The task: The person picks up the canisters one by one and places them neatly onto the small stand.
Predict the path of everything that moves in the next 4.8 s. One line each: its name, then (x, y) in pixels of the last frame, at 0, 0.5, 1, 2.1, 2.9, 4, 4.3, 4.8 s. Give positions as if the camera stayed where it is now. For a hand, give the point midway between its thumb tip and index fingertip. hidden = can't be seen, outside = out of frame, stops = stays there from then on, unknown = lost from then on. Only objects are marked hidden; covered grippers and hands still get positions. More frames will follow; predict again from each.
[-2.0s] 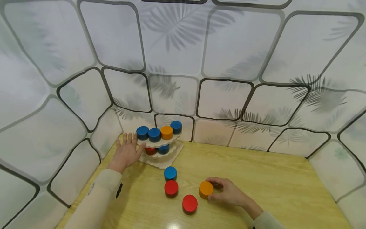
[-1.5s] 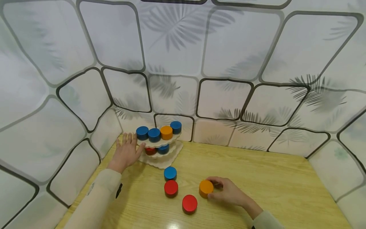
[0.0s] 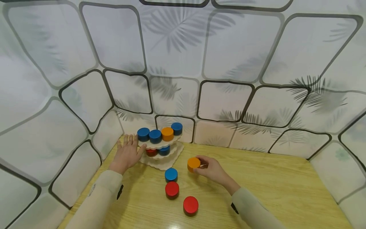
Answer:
orange canister: (194, 165) (189, 159) (184, 155) (178, 148) (176, 146) stops
right hand: (193, 163) (188, 159) (183, 155) (178, 147) (175, 145) stops

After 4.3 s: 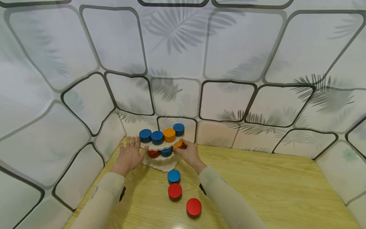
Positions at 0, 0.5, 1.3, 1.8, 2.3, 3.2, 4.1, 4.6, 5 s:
blue canister: (174, 177) (174, 177) (174, 177) (174, 177) (174, 177) (174, 176) (172, 175) (170, 171) (169, 168)
right hand: (176, 144) (176, 144) (180, 153) (179, 165) (176, 171) (174, 174) (172, 174) (170, 170) (169, 167)

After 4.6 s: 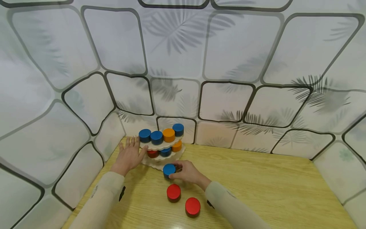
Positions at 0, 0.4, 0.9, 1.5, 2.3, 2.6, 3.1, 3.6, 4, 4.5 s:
blue canister: (169, 170) (168, 168) (167, 166) (164, 165) (161, 165) stops
right hand: (169, 170) (168, 167) (168, 165) (168, 164) (166, 165) (164, 166) (164, 166) (164, 166) (168, 166) (173, 174)

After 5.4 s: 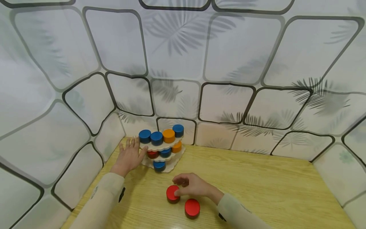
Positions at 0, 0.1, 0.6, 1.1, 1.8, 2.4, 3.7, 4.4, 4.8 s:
red canister: (173, 194) (173, 194) (173, 194) (173, 194) (174, 193) (175, 187) (174, 169) (172, 165) (171, 164)
right hand: (174, 186) (174, 187) (174, 190) (174, 192) (173, 192) (174, 186) (173, 168) (171, 164) (170, 162)

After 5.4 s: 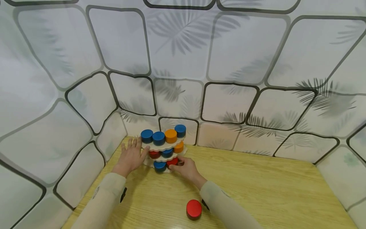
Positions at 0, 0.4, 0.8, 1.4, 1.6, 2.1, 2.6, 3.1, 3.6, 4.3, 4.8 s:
right hand: (171, 162) (170, 163) (170, 162) (173, 161) (176, 163) (180, 174) (187, 187) (193, 197) (195, 203) (195, 205) (195, 206)

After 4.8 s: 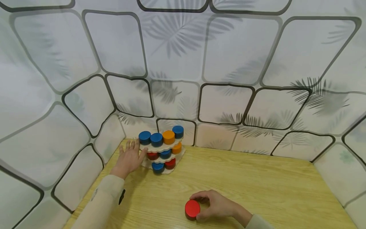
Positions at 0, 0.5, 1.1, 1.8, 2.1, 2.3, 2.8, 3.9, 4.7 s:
red canister: (192, 209) (192, 202) (189, 174) (185, 163) (183, 161) (183, 160) (184, 159) (180, 156) (180, 155)
right hand: (193, 207) (191, 200) (189, 173) (184, 162) (183, 159) (182, 159) (183, 158) (179, 155) (178, 154)

